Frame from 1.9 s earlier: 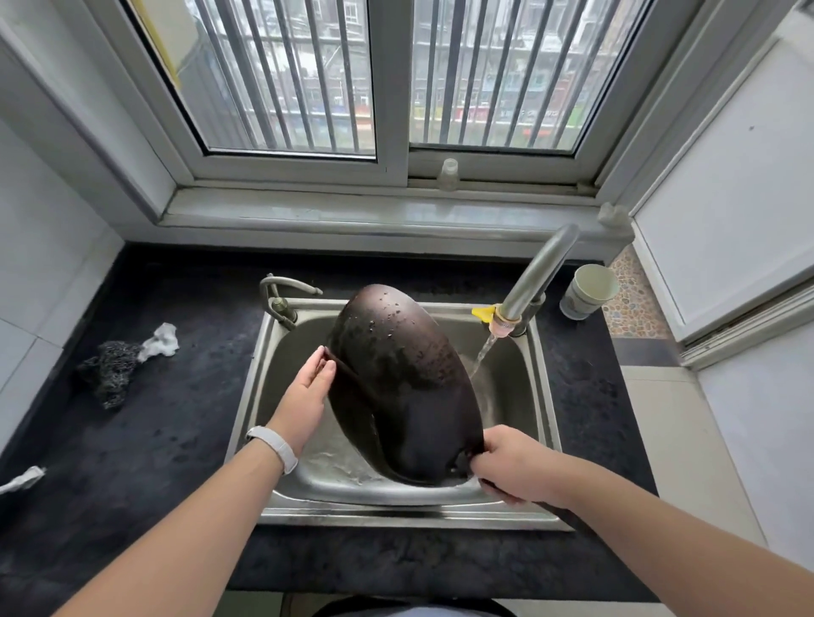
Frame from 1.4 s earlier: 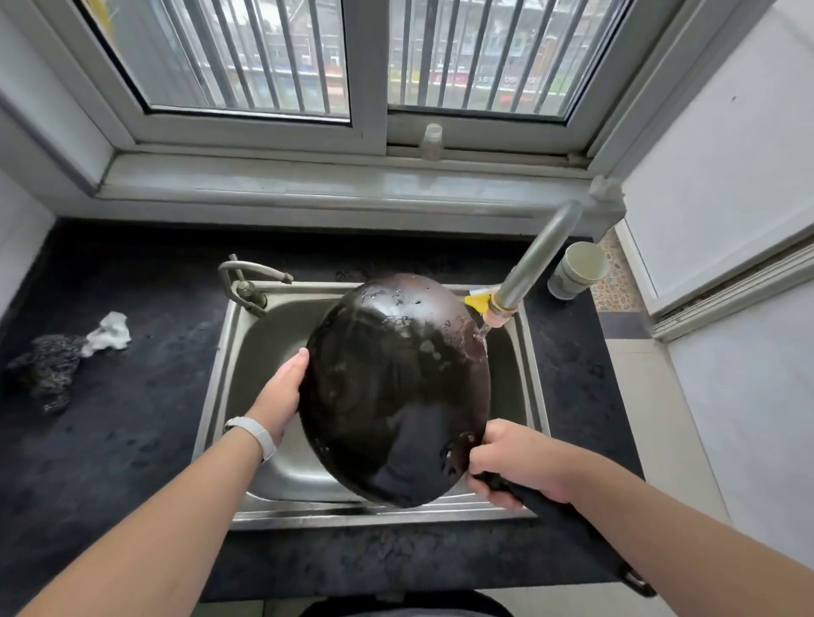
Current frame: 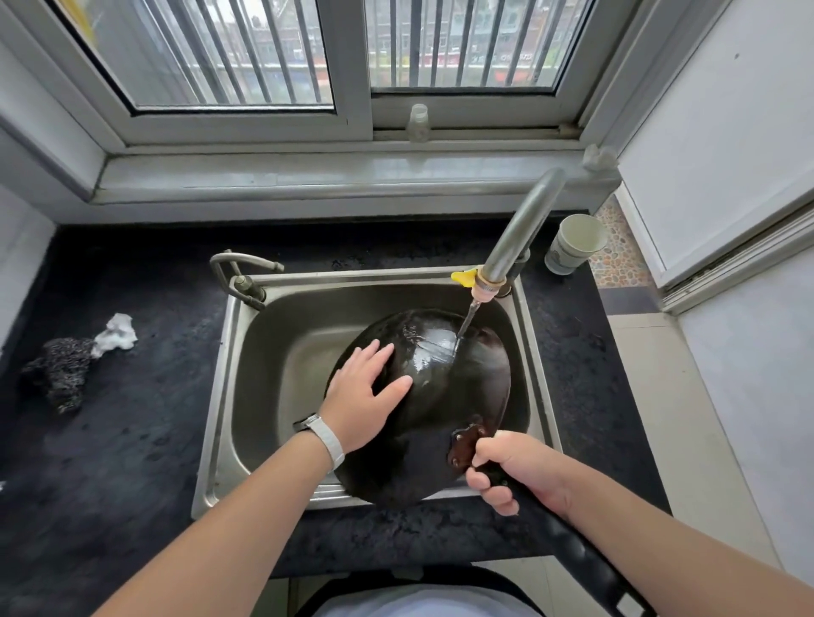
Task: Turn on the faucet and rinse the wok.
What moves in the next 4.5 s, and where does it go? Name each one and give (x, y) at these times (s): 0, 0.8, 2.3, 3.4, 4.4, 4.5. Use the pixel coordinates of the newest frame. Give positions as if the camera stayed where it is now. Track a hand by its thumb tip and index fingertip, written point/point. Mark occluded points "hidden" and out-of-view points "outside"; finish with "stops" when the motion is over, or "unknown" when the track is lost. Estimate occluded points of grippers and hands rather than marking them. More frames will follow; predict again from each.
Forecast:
dark wok with black handle: (422, 405) (475, 385) (399, 367) (400, 372) (397, 384) (396, 387)
left hand: (406, 378)/(391, 342) (474, 361)/(460, 323) (391, 349)/(366, 318) (342, 311)/(331, 307) (417, 395)/(379, 373) (416, 402)/(378, 377)
right hand: (474, 464)/(480, 465) (522, 449)/(530, 449) (450, 414)/(443, 419) (473, 435)/(473, 443) (471, 428)/(504, 427) (470, 429)/(507, 453)

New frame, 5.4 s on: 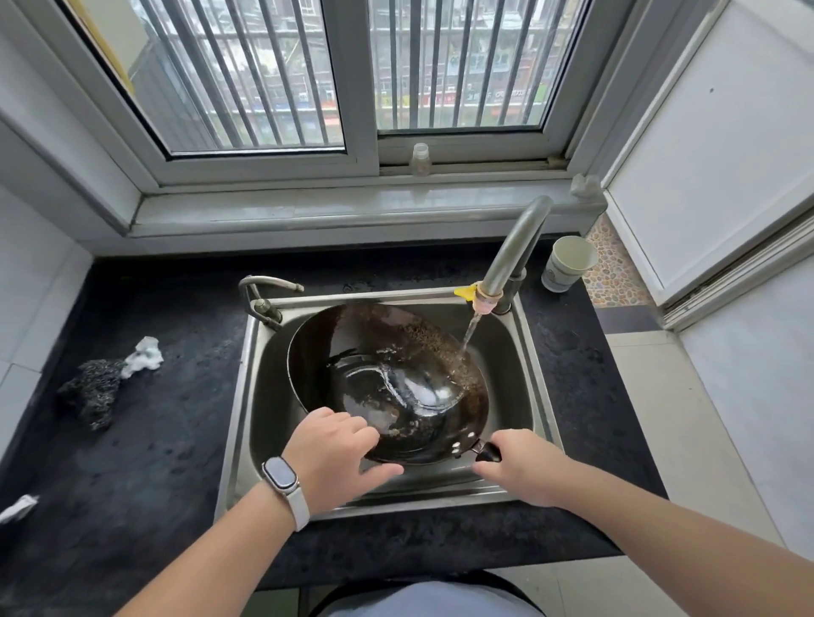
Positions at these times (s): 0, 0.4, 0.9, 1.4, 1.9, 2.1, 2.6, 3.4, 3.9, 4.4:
dark wok with black handle: (388, 382) (381, 369) (381, 362) (394, 379) (407, 361) (407, 355) (428, 367) (476, 360) (484, 355) (480, 361)
left hand: (401, 463)/(357, 455) (394, 405)/(377, 415) (421, 292)/(408, 296) (408, 281)/(401, 282) (392, 329)/(392, 324) (378, 337)/(382, 332) (404, 345)/(401, 336) (463, 345)/(463, 338) (481, 333)/(476, 324) (485, 317)/(479, 312)
right hand: (471, 460)/(498, 468) (478, 442)/(496, 442) (493, 414)/(510, 412) (550, 476)/(537, 438) (514, 440)/(510, 436) (493, 434)/(488, 443) (498, 408)/(512, 456) (538, 431)/(549, 439) (541, 423)/(540, 416) (542, 423)/(543, 423)

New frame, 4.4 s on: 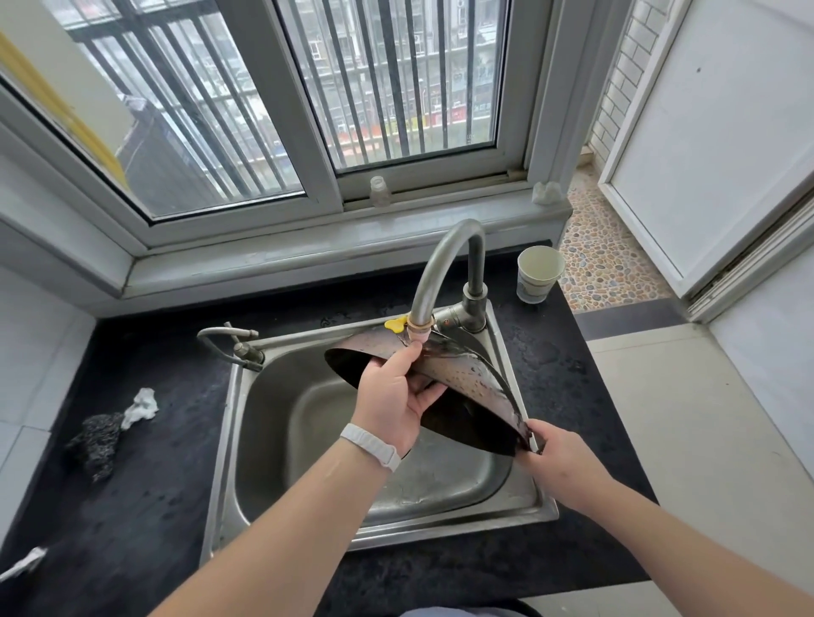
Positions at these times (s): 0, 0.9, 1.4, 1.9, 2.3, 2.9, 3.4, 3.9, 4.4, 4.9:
dark wok with black handle: (432, 388) (444, 399) (434, 407) (385, 391) (366, 383) (418, 402) (430, 405) (434, 403) (382, 411) (324, 420)
left hand: (424, 346)/(421, 341) (441, 329)/(449, 331) (416, 357)/(423, 357) (340, 354)/(346, 353) (332, 356)/(322, 358) (411, 388)/(405, 388) (443, 384)/(441, 372) (439, 381)/(433, 364) (387, 383)/(375, 375) (365, 412)/(345, 366)
right hand: (509, 446)/(510, 445) (515, 457)/(512, 466) (501, 459)/(502, 469) (469, 418)/(480, 421) (452, 405)/(456, 408) (506, 453)/(507, 460) (510, 466)/(509, 468) (513, 469)/(511, 466) (464, 458)/(466, 462) (411, 474)/(412, 486)

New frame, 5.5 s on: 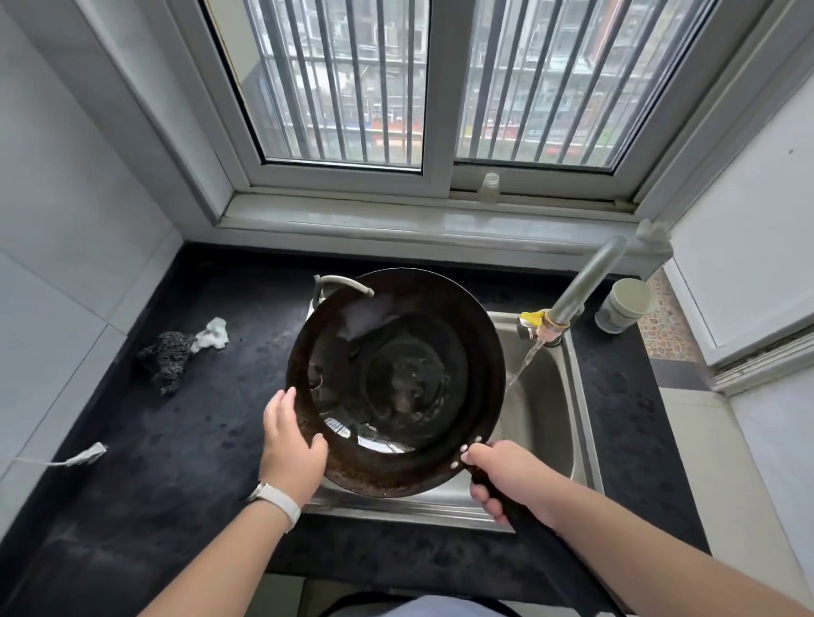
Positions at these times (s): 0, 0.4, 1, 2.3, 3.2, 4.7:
dark wok with black handle: (396, 382) (399, 386) (393, 388) (419, 395) (435, 395) (452, 394)
left hand: (317, 435)/(291, 391) (314, 437)/(324, 415) (308, 441)/(310, 417) (531, 333)/(536, 329) (536, 328)/(545, 326) (367, 393)/(359, 371)
right hand: (465, 456)/(468, 474) (463, 455)/(466, 478) (459, 467)/(473, 492) (482, 465)/(499, 482) (497, 471)/(518, 487) (546, 457)/(558, 469)

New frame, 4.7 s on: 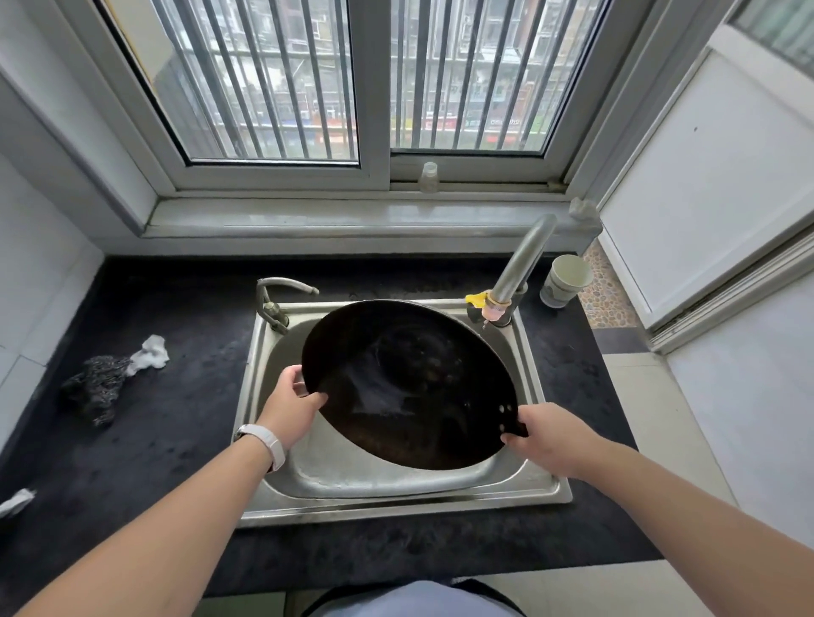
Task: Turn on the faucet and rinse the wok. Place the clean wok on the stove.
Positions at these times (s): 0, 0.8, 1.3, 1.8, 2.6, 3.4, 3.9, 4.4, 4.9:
dark wok with black handle: (410, 384) (397, 386) (360, 398) (321, 412) outside hidden hidden hidden hidden
left hand: (324, 394)/(314, 373) (289, 384)/(284, 348) (251, 433)/(252, 408) (243, 533)/(225, 497) outside unknown
right hand: (504, 433)/(516, 442) (499, 464)/(511, 472) (465, 510)/(479, 513) (450, 511)/(478, 518) outside unknown

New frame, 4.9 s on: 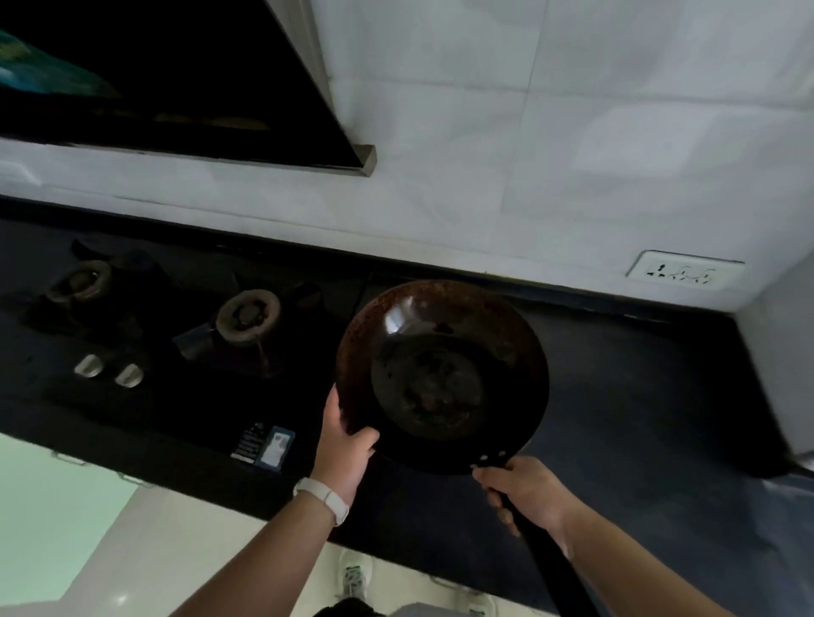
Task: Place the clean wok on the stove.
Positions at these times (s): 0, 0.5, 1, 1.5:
dark wok with black handle: (441, 377) (416, 344) (427, 336) (429, 334)
left hand: (375, 432)/(349, 377) (352, 381)/(342, 331) (368, 376)/(351, 329) (379, 378)/(352, 340)
right hand: (475, 476)/(490, 492) (421, 435)/(426, 449) (442, 422)/(448, 434) (455, 414)/(466, 434)

